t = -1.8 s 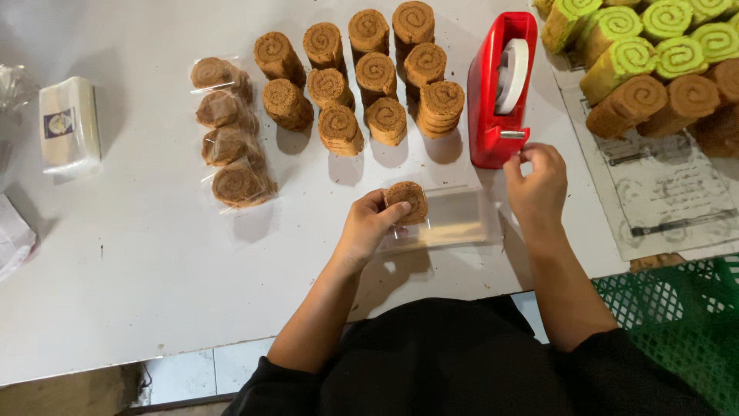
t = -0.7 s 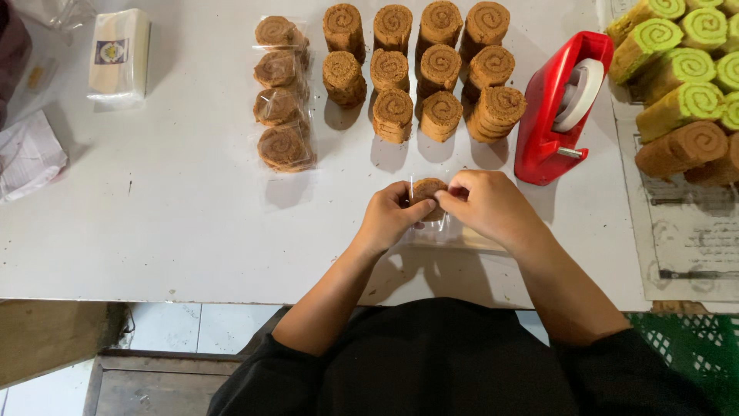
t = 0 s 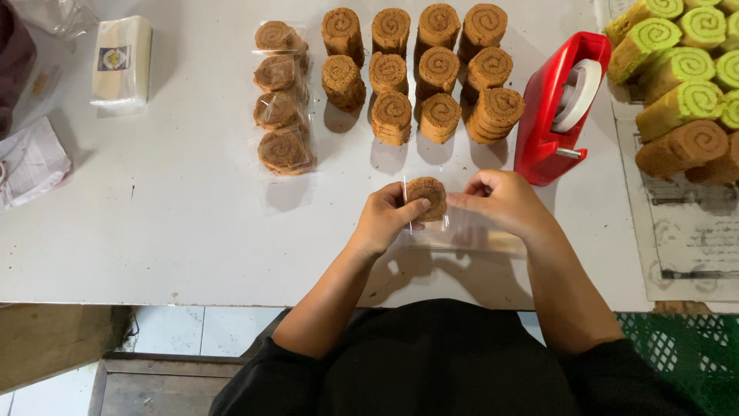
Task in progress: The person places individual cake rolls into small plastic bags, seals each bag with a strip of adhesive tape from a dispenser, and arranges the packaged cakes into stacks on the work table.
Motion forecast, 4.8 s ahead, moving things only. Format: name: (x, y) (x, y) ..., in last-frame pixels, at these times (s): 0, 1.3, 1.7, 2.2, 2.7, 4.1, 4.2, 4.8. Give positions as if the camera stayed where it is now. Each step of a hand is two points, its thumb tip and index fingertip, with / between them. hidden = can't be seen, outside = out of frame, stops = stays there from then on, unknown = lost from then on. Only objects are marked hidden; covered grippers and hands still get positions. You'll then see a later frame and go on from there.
brown cake roll slice in clear wrapper: (425, 199) (365, 185) (304, 193) stops
brown cake roll slice: (440, 111) (440, 111) (440, 111) (440, 111) (440, 111) (442, 113) (443, 114) (423, 174)
clear plastic bag: hidden hidden hidden hidden (437, 203) (399, 179) (400, 180) (418, 194)
left hand: (432, 201)/(423, 199) (351, 189)/(338, 177) (289, 195)/(272, 179) (292, 192)/(279, 188) (410, 194)/(402, 185) (394, 160)/(403, 145) (393, 161)/(403, 146) (396, 189)/(418, 160)
right hand: (451, 205)/(466, 202) (384, 173)/(393, 168) (326, 191)/(333, 192) (372, 196)/(376, 188) (454, 206)/(459, 191) (425, 126)/(457, 97) (431, 128)/(459, 97) (420, 200)/(426, 141)

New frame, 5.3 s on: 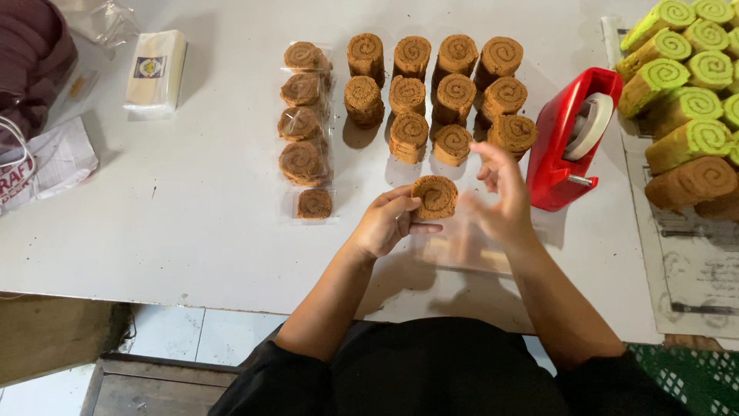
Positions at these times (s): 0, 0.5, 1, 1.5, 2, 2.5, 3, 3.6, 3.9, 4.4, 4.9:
brown cake roll slice: (433, 198) (438, 208) (439, 208) (439, 209) (437, 211) (438, 204) (439, 207) (440, 209) stops
left hand: (416, 202)/(434, 185) (426, 205)/(443, 198) (427, 199)/(444, 194) (435, 204)/(444, 198) (431, 206)/(442, 195) (427, 202)/(438, 190) (429, 206)/(441, 191) (430, 208)/(445, 192) (431, 206)/(446, 194) (428, 206)/(444, 195) (437, 214)/(446, 197)
right hand: (441, 219)/(465, 148) (452, 207)/(449, 199) (458, 211)/(453, 210) (455, 221)/(450, 220) (460, 226)/(447, 222) (448, 234)/(445, 228) (449, 208)/(462, 210) (448, 218)/(469, 180) (448, 216)/(469, 180) (452, 216)/(470, 182) (451, 215)/(464, 186)

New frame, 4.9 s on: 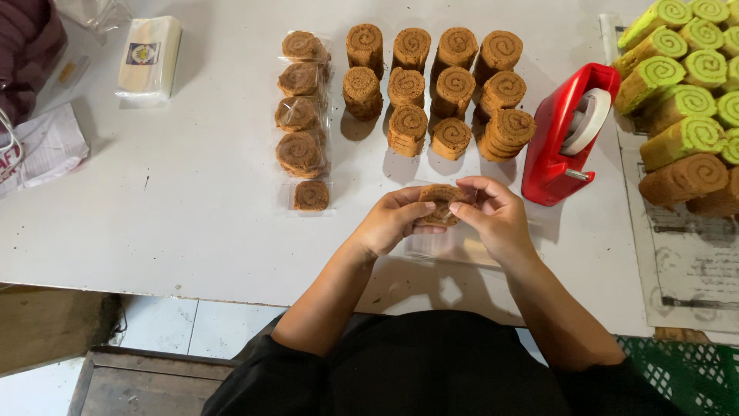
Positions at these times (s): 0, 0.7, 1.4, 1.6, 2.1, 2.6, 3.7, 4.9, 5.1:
brown cake roll slice: (441, 205) (445, 192) (436, 202) (436, 202) (436, 202) (436, 204) (444, 206) (464, 212) (462, 211)
clear plastic bag: (442, 205) (445, 191) (436, 200) (436, 200) (436, 200) (436, 201) (445, 205) (464, 211) (462, 210)
left hand: (435, 205)/(444, 190) (429, 194)/(435, 186) (448, 201)/(442, 201) (452, 203)/(444, 197) (454, 204)/(443, 195) (451, 204)/(442, 193) (467, 207)/(457, 201) (479, 214)/(468, 210) (475, 212)/(465, 210)
right hand: (448, 207)/(462, 178) (462, 194)/(466, 184) (453, 209)/(461, 201) (454, 213)/(460, 202) (458, 212)/(460, 200) (458, 214)/(463, 202) (550, 196)/(554, 193) (566, 194)/(566, 202) (568, 194)/(569, 202)

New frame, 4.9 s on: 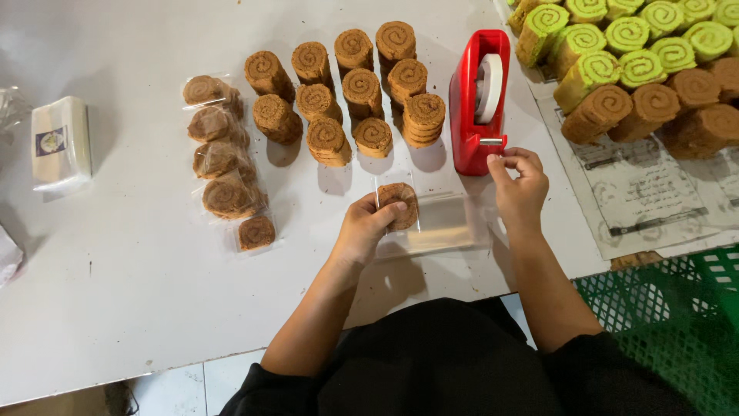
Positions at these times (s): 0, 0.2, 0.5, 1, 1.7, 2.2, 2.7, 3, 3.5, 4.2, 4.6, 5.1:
brown cake roll slice: (397, 206) (395, 205) (388, 207) (382, 213) (385, 215) (381, 208) (376, 209) (370, 209) (374, 211) (374, 209) (371, 210) (352, 213)
clear plastic bag: (397, 205) (395, 204) (388, 205) (382, 212) (385, 213) (381, 208) (376, 209) (370, 209) (374, 211) (374, 209) (371, 209) (352, 213)
strip of clear tape: (500, 153) (500, 153) (449, 195) (401, 217) (397, 210) (411, 205) (405, 204) (397, 205) (401, 207) hidden hidden hidden
left hand: (410, 204)/(402, 202) (406, 203)/(398, 203) (401, 202)/(397, 199) (400, 210)/(396, 199) (408, 212)/(404, 204) (396, 207)/(390, 200) (392, 205)/(385, 202) (386, 205)/(380, 203) (384, 209)/(379, 204) (389, 210)/(383, 200) (388, 210)/(381, 196) (337, 211)/(332, 204)
right hand: (489, 159)/(493, 166) (493, 159)/(496, 165) (458, 188)/(467, 191) (402, 217)/(414, 215) (397, 213)/(413, 213) (416, 207)/(420, 204) (415, 202)/(407, 197) (400, 217)/(394, 202) (404, 202)/(400, 203) (408, 198)/(405, 195) (386, 220)/(386, 213) (369, 213)/(372, 188)

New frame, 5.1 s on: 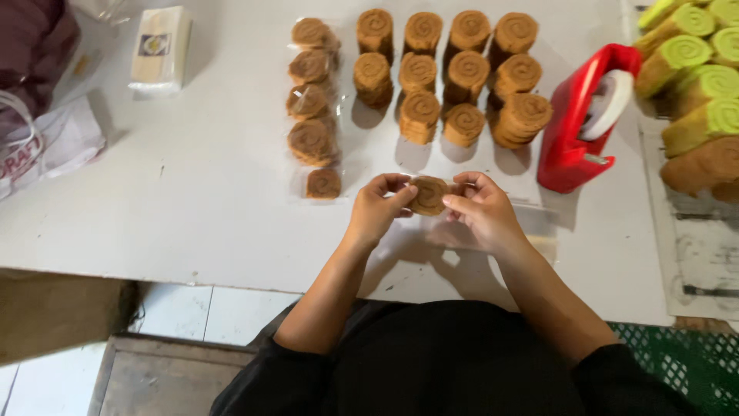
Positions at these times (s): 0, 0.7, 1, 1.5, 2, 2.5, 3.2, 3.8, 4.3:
brown cake roll slice: (428, 195) (318, 186) stops
clear plastic bag: (428, 195) (317, 186) stops
clear plastic bag: hidden hidden hidden (469, 214) (465, 203) (473, 195) (446, 213) (423, 209) (424, 207)
left hand: (413, 189)/(407, 181) (306, 185)/(291, 184) (340, 173)/(329, 170) (412, 182)/(406, 177) (437, 188)/(434, 183) (444, 206)/(442, 185) (447, 184)/(465, 179) (418, 189)/(432, 171) (416, 175)/(437, 169)
right hand: (443, 200)/(452, 177) (346, 180)/(352, 178) (462, 207)/(471, 184) (479, 203)/(479, 197) (494, 179)/(488, 176) (508, 166)/(503, 161) (606, 147)/(607, 139) (510, 125)/(547, 88) (507, 131)/(546, 90)

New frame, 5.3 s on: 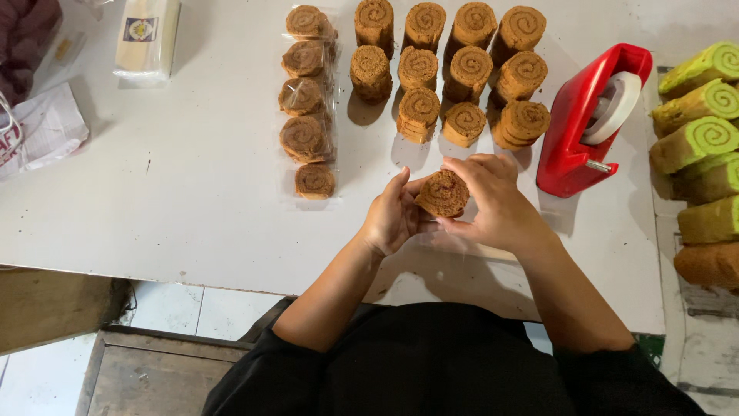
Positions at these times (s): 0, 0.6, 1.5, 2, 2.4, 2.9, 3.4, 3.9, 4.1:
brown cake roll slice: (442, 193) (444, 199) (445, 205) (449, 207) (447, 203) (452, 203) stops
clear plastic bag: (434, 213) (439, 216) (445, 225) (448, 221) (445, 222) (453, 210) stops
left hand: (405, 169)/(445, 177) (408, 173)/(447, 180) (437, 182)/(451, 186) (442, 190)/(451, 183) (439, 192)/(450, 181) (441, 197)/(452, 175) (439, 201)/(457, 177) (425, 194)/(461, 182) (443, 205)/(447, 173)
right hand: (439, 218)/(443, 162) (470, 159)/(484, 136) (469, 208)/(460, 202) (478, 208)/(462, 206) (478, 234)/(461, 234) (466, 217)/(468, 215) (463, 205)/(480, 208) (468, 208)/(499, 177) (466, 208)/(498, 179)

